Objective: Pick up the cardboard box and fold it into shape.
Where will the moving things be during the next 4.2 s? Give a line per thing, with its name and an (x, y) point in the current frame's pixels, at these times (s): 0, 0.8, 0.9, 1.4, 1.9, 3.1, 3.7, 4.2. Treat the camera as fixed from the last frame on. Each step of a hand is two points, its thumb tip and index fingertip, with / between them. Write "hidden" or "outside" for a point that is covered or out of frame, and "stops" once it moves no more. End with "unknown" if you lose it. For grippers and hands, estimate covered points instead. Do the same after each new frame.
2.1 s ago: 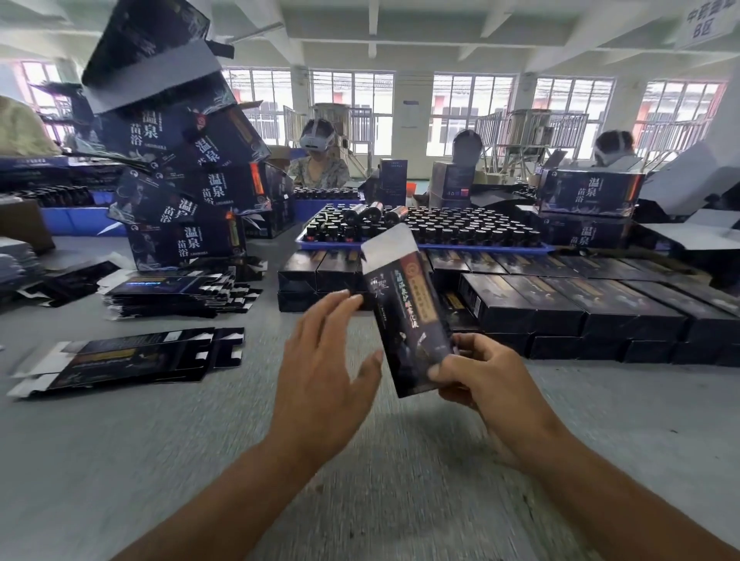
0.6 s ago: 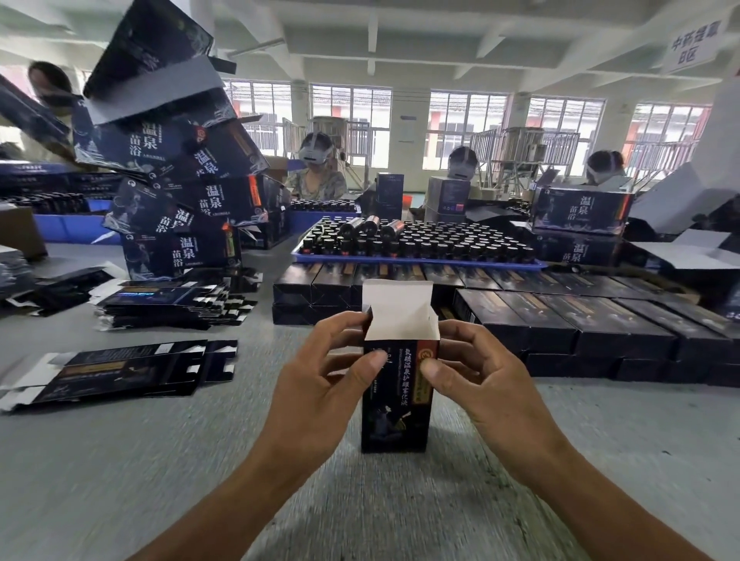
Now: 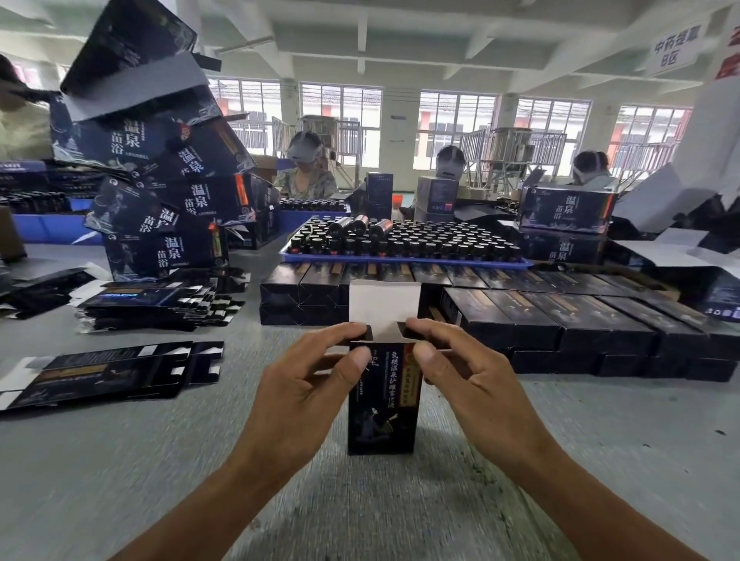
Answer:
black printed cardboard box: (385, 391) (384, 391) (385, 392) (385, 393) (384, 392) (349, 372) (434, 315) (433, 314)
black printed cardboard box: (95, 374) (95, 374) (95, 374) (95, 374) (95, 374) (95, 374) (95, 374) (67, 379)
left hand: (360, 355)/(367, 325) (354, 345)/(371, 335) (353, 346)/(370, 334) (355, 338)/(363, 321) (356, 347)/(367, 318) (323, 343)/(314, 329) (331, 364)/(328, 340) (233, 355)/(214, 328)
right hand: (426, 348)/(407, 318) (423, 350)/(412, 320) (424, 349)/(414, 318) (428, 341)/(414, 321) (429, 348)/(414, 325) (391, 447)/(355, 377) (409, 353)/(429, 298) (361, 421)/(357, 383)

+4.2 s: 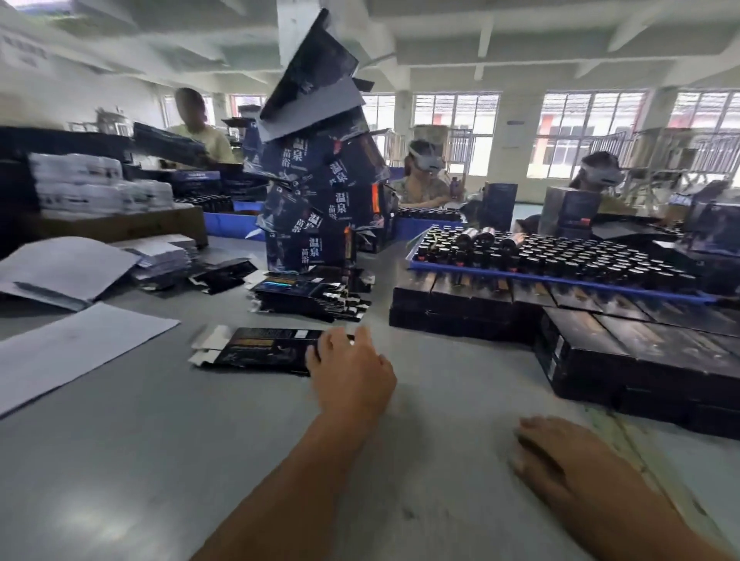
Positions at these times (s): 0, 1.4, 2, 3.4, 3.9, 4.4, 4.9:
black printed cardboard box: (275, 350) (416, 423) (544, 434) (588, 407) stops
left hand: (378, 351)/(361, 324) (484, 410)/(465, 403) (585, 521)/(559, 375) (544, 451)/(553, 377) (525, 452)/(543, 393) (514, 444)/(551, 382) (524, 438)/(546, 390)
right hand: (509, 443)/(500, 402) (561, 423)/(539, 400) (567, 414)/(568, 383) (571, 404)/(582, 348) (575, 407)/(572, 367) (571, 407)/(557, 365) (556, 422)/(558, 368)

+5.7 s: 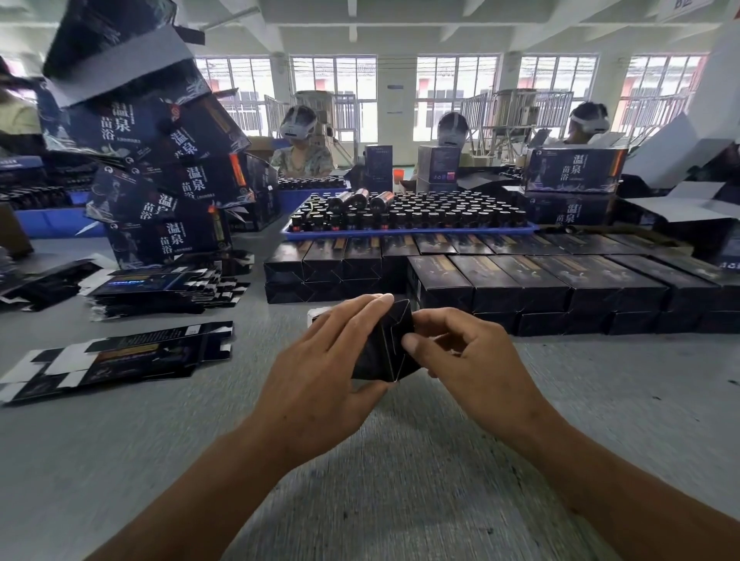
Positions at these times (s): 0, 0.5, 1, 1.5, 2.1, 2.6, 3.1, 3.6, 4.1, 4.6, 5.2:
black printed cardboard box: (376, 341) (378, 345) (378, 342) (385, 308) (387, 359) (388, 356) (390, 356) stops
left hand: (386, 386)/(384, 294) (395, 389)/(389, 304) (393, 383)/(387, 291) (354, 328)/(325, 270) (385, 345)/(360, 306) (370, 331)/(359, 299) (372, 333)/(372, 293) (373, 336)/(371, 286) (373, 337)/(373, 287) (366, 321)/(377, 297) (368, 318)/(359, 287)
right hand: (406, 335)/(402, 317) (406, 342)/(403, 336) (407, 338)/(403, 329) (410, 361)/(414, 322) (410, 344)/(411, 308) (409, 343)/(413, 309) (411, 331)/(425, 267) (417, 327)/(422, 265) (425, 321)/(410, 278) (430, 314)/(432, 282) (436, 306)/(423, 288)

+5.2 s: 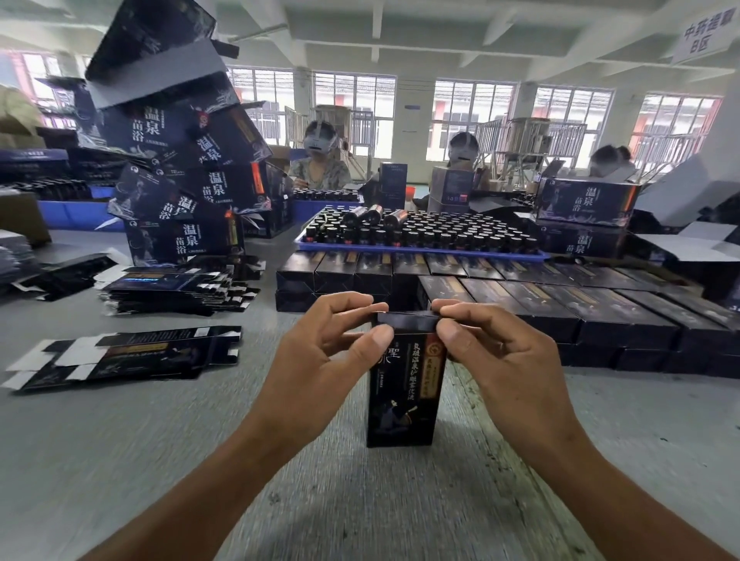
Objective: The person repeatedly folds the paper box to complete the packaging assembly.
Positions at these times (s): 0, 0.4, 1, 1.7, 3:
black printed cardboard box: (405, 379) (405, 381) (403, 380) (380, 374) (404, 323)
left hand: (383, 337)/(375, 305) (379, 332)/(397, 302) (384, 350)/(390, 318) (357, 350)/(339, 319) (355, 357)/(343, 329)
right hand: (451, 330)/(439, 311) (448, 332)/(438, 318) (441, 338)/(434, 324) (377, 412)/(369, 365) (428, 369)/(396, 312)

